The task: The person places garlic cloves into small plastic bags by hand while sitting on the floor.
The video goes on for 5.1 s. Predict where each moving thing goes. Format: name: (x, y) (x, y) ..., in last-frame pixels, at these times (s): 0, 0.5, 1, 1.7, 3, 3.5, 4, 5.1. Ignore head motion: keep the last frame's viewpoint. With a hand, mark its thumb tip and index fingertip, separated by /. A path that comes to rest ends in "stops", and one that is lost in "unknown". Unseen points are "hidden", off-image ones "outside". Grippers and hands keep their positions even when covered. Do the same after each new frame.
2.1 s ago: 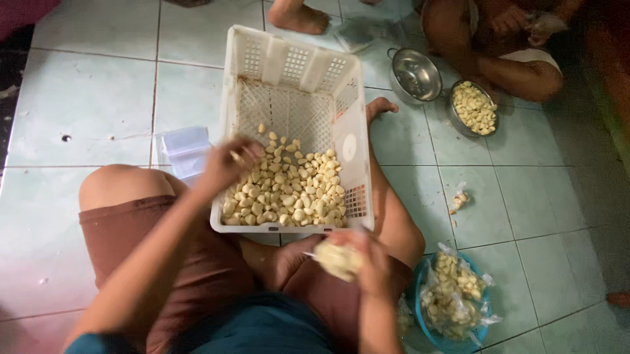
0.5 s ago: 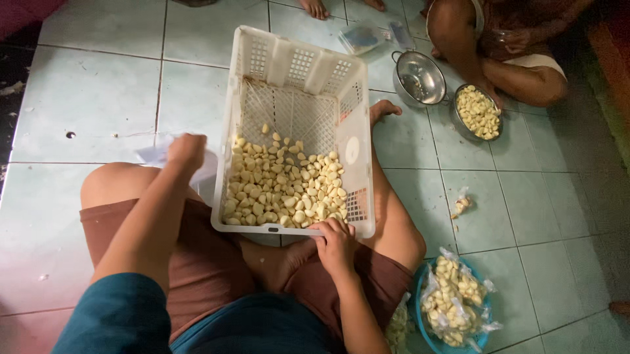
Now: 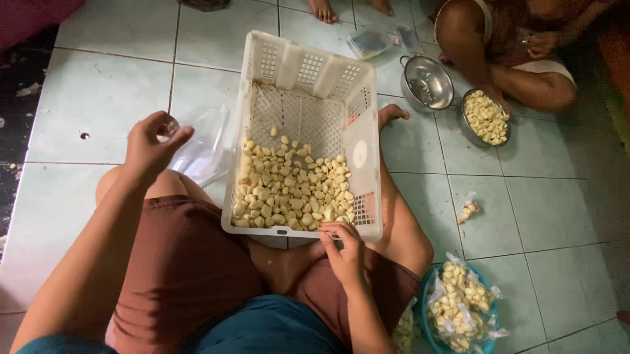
small clear plastic bag: (197, 143) (275, 205) (268, 184) (288, 238) (295, 263) (296, 263) (294, 253) (291, 241)
left hand: (192, 136)/(177, 135) (244, 198)/(244, 212) (157, 158)/(151, 161) (286, 214)/(297, 209) (287, 251)/(287, 256) (291, 253)/(271, 249) (285, 250)/(281, 256) (281, 245)/(286, 238)
right hand: (322, 236)/(320, 234) (302, 202)/(303, 208) (362, 205)/(358, 193) (302, 293)/(287, 292) (292, 267)/(303, 270) (307, 265)/(325, 270) (306, 253)/(325, 268) (298, 252)/(306, 248)

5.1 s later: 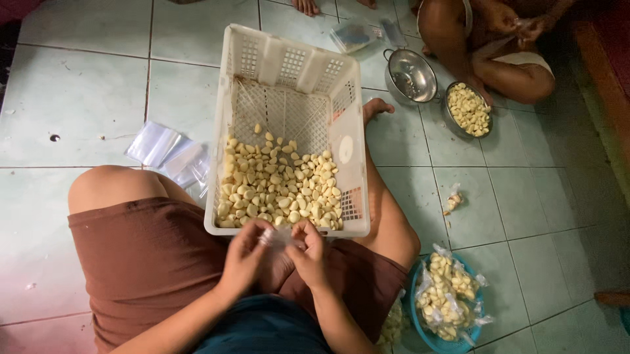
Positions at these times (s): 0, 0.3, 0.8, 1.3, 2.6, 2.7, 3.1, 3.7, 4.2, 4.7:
white plastic crate: (288, 136) (288, 136) (288, 136) (288, 136) (288, 136) (288, 136) (288, 136) (290, 129) (290, 121) (295, 128)
small clear plastic bag: (279, 239) (286, 239) (279, 242) (271, 237) (272, 207) (256, 178) (246, 163) (254, 178) (260, 189) (266, 197)
left hand: (269, 244)/(275, 237) (282, 254)/(281, 255) (276, 254)/(277, 255) (263, 240)/(267, 236) (249, 226)/(263, 226) (247, 203)/(257, 200) (250, 192)/(248, 180) (257, 204)/(253, 192) (259, 203)/(261, 193) (275, 239)/(263, 209)
right hand: (287, 250)/(294, 246) (294, 243)/(299, 239) (286, 235)/(298, 248) (277, 249)/(284, 240) (280, 213)/(270, 203) (284, 183)/(283, 167) (267, 229)/(267, 189) (267, 215)/(277, 184) (265, 200)/(270, 182) (281, 178)/(298, 179)

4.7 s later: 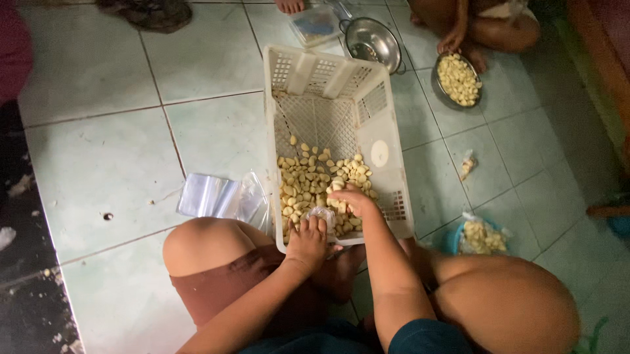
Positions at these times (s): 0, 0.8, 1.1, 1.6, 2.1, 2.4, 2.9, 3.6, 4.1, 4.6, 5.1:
white plastic crate: (333, 149) (339, 152) (332, 158) (316, 159) (315, 166) (318, 170) stops
small clear plastic bag: (320, 219) (317, 221) (323, 229) (320, 233) (321, 251) (320, 236) (322, 234) (329, 235) (322, 236) stops
handful of garlic cloves: (338, 197) (338, 197) (337, 197) (320, 204) (337, 210) (347, 211) (347, 238) (345, 238) (341, 242) (345, 237) (343, 250)
left hand: (340, 256)/(321, 231) (339, 256)/(318, 223) (349, 255)/(325, 239) (350, 255)/(324, 238) (344, 275)/(324, 261) (331, 262)/(327, 257) (328, 257)/(329, 253) (336, 264)/(335, 257) (328, 266)/(326, 261) (334, 266)/(334, 262) (330, 264)/(329, 261)
right hand: (324, 196)/(334, 189) (326, 208)/(330, 196) (326, 210)/(326, 193) (317, 220)/(317, 197) (328, 200)/(326, 199) (344, 200)/(341, 201) (343, 236)/(335, 229) (353, 222)/(345, 222) (357, 223)/(350, 224) (360, 219)/(355, 220) (356, 239)/(345, 243)

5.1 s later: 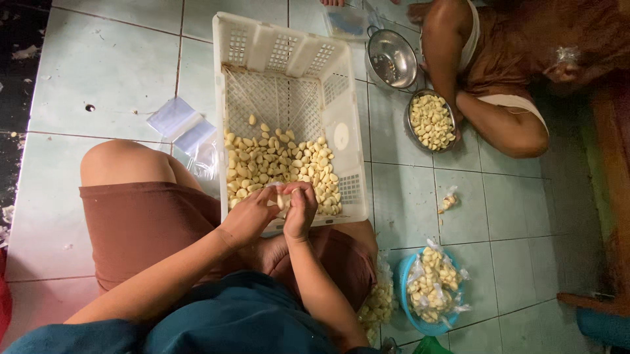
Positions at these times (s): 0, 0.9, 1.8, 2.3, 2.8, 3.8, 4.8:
small clear plastic bag: (277, 195) (277, 196) (270, 193) (257, 178) (257, 182) (266, 185) (259, 190)
left hand: (274, 222)/(273, 218) (269, 222)/(273, 219) (261, 219)/(267, 215) (252, 203)/(256, 196) (250, 206)/(256, 202) (258, 209)/(263, 207) (250, 216)/(256, 212)
right hand: (299, 193)/(290, 196) (286, 191)/(289, 194) (273, 212)/(260, 206) (282, 214)/(298, 176) (275, 215)/(302, 190) (259, 195)/(261, 182) (269, 197)/(260, 190)

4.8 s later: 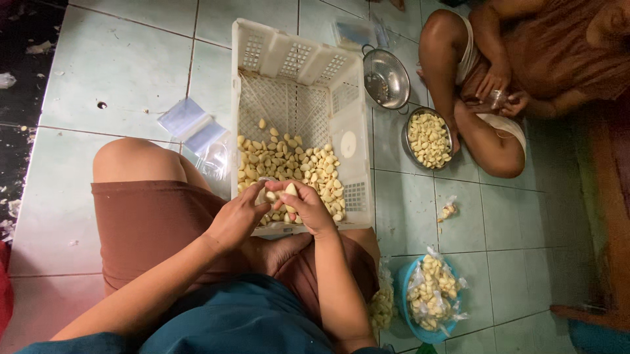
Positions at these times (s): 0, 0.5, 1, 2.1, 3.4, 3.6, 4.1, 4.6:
small clear plastic bag: (269, 193) (273, 197) (277, 192) (274, 192) (289, 217) (284, 222) (280, 228) (299, 195)
handful of garlic cloves: (283, 198) (292, 197) (301, 190) hidden hidden hidden hidden hidden
left hand: (259, 218)/(265, 215) (261, 221)/(268, 218) (262, 217)/(270, 213) (258, 213)/(263, 211) (299, 205)/(301, 217) (304, 213)/(298, 218) (300, 225)/(297, 221) (295, 199)/(285, 216)
right hand: (281, 200)/(273, 193) (283, 198)/(282, 196) (287, 192)/(288, 186) (291, 200)/(282, 188) (327, 170)/(306, 181) (353, 167)/(341, 173) (359, 212)/(364, 189) (274, 218)/(283, 222)

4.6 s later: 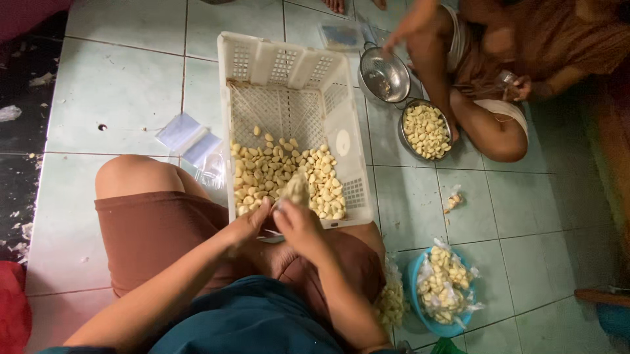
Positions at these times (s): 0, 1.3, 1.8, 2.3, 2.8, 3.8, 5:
small clear plastic bag: (293, 195) (279, 218) (262, 223) (263, 228) (270, 226) (271, 223) (270, 216)
left hand: (289, 199)/(284, 218) (260, 221)/(267, 220) (249, 226)/(254, 223) (255, 223)/(262, 226) (261, 231)/(268, 227) (263, 243)/(273, 236) (262, 222)/(263, 216)
right hand: (269, 219)/(280, 222) (276, 205)/(278, 202) (264, 210)/(265, 208) (268, 223)/(268, 226) (272, 214)/(273, 215) (273, 222)/(278, 219) (266, 224)/(269, 224)

